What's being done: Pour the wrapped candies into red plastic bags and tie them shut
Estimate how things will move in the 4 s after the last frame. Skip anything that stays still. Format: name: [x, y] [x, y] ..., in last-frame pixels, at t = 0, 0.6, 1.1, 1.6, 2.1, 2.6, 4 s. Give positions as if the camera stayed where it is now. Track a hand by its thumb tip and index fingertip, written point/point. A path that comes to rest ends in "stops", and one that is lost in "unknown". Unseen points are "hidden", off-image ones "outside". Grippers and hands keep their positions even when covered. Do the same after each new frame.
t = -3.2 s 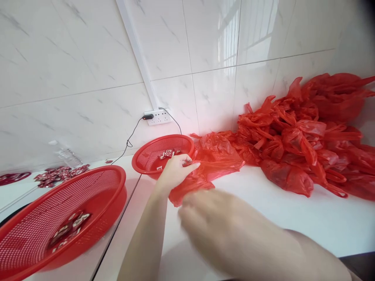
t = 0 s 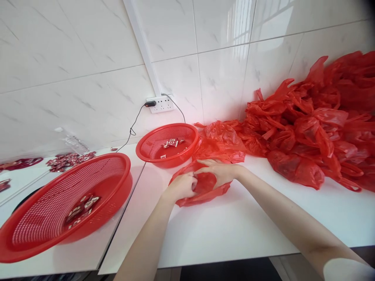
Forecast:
red plastic colander basket: [168, 145] [165, 144] [174, 120] [187, 122] [188, 121] [182, 120] [172, 119]
bunch of wrapped candies: [172, 144] [170, 145] [180, 127] [192, 156] [191, 157] [192, 160] [201, 186]
left hand: [196, 193]/[192, 192] [171, 160]/[173, 157] [178, 163]/[181, 158] [186, 167]/[188, 158] [185, 167]/[187, 159] [183, 165]/[186, 159] [176, 164]/[183, 156]
right hand: [212, 190]/[195, 174] [205, 157]/[202, 158] [205, 143]/[199, 135] [198, 164]/[196, 150] [198, 163]/[197, 162] [199, 174]/[196, 165] [195, 172]/[192, 170]

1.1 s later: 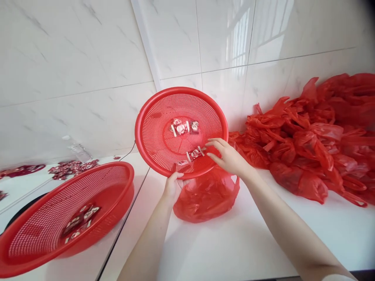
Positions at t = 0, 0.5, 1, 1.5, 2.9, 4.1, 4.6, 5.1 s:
red plastic colander basket: [182, 133] [194, 134] [194, 133] [189, 132] [179, 131] [207, 114] [168, 125] [119, 165]
red plastic colander basket: [71, 215] [71, 215] [71, 215] [71, 215] [71, 215] [91, 204] [146, 174] [171, 157]
bunch of wrapped candies: [186, 139] [198, 166] [197, 167] [198, 171] [207, 196] stops
bunch of wrapped candies: [80, 222] [80, 222] [80, 222] [80, 222] [80, 222] [98, 213] [154, 173] [171, 159]
left hand: [183, 173]/[186, 168] [190, 177]/[192, 168] [190, 177]/[191, 169] [187, 175]/[190, 169] [181, 174]/[187, 166] [152, 171]/[152, 169] [174, 167]/[183, 173] [176, 167]/[186, 175]
right hand: [209, 154]/[204, 146] [202, 174]/[200, 161] [203, 174]/[202, 173] [204, 184]/[200, 176] [200, 182]/[197, 180] [225, 134]/[220, 137] [215, 144]/[206, 149] unknown

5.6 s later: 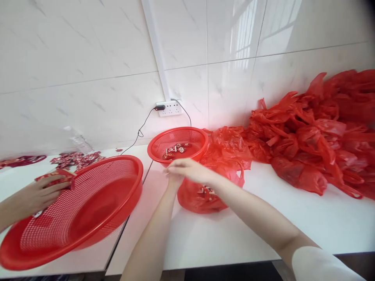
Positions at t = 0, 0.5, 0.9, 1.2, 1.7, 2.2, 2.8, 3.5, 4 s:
red plastic bag: [208, 194] [215, 183] [221, 165] [212, 172] [215, 180] [211, 183] [215, 179] [218, 170] [232, 186]
bunch of wrapped candies: [206, 192] [213, 184] hidden hidden hidden hidden hidden hidden hidden
left hand: [187, 161]/[187, 167] [205, 206]/[202, 200] [186, 148]/[185, 153] [190, 131]/[201, 135] [224, 147]/[228, 144] [206, 140]/[216, 146] [215, 161]/[219, 164] [211, 150]/[215, 150] [204, 174]/[207, 171]
right hand: [169, 166]/[165, 171] [239, 165]/[234, 158] [257, 116]/[257, 113] [233, 129]/[234, 127] [222, 147]/[211, 144] [234, 135]/[230, 134] [215, 155]/[204, 148] [226, 141]/[220, 139] [254, 155]/[243, 155]

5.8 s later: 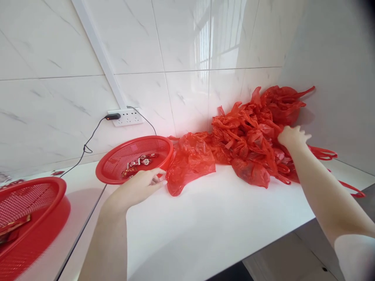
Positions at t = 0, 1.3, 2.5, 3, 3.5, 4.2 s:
red plastic bag: [189, 165] [181, 186] [178, 203] [170, 213] [179, 216] [182, 211]
left hand: [165, 180]/[167, 177] [163, 168]/[171, 182] [154, 201]/[156, 197] [177, 217]/[177, 226] [168, 217]/[171, 204] [137, 182]/[140, 177]

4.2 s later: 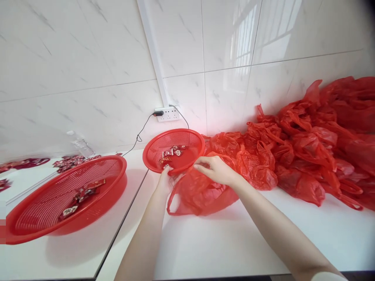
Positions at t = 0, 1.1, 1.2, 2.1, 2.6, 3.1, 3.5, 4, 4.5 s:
red plastic colander basket: [173, 151] [196, 142] [196, 142] [189, 144] [184, 138] [187, 141] [183, 140] [187, 140] [194, 142]
bunch of wrapped candies: [172, 155] [195, 165] [195, 167] [198, 169] [188, 165] [196, 169] [212, 177] [213, 194] [213, 194]
left hand: [174, 167]/[176, 164] [191, 179]/[194, 172] [190, 179]/[194, 172] [186, 176]/[189, 171] [186, 176]/[186, 171] [185, 175]/[188, 170] [185, 175]/[185, 171] [188, 177]/[189, 171] [191, 178]/[193, 172]
right hand: [198, 167]/[195, 168] [201, 179]/[199, 159] [201, 180]/[198, 161] [211, 178]/[202, 174] [207, 168]/[206, 168] [205, 178]/[194, 169] [211, 173]/[206, 168] [207, 168]/[205, 162] [199, 176]/[193, 171]

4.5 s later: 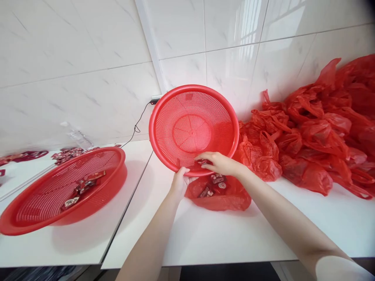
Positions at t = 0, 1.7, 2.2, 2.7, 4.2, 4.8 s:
red plastic bag: [218, 193] [218, 193] [218, 193] [210, 196] [215, 181] [215, 170]
red plastic colander basket: [69, 190] hidden hidden [179, 140] stops
red plastic colander basket: [193, 130] [100, 148] [60, 222] [62, 195] stops
bunch of wrapped candies: [83, 190] hidden hidden [188, 138] stops
right hand: [200, 168]/[193, 162] [201, 147]/[193, 147] [129, 187]/[123, 186] [193, 185]/[189, 166] [220, 147]/[210, 133] [238, 131]/[232, 134]

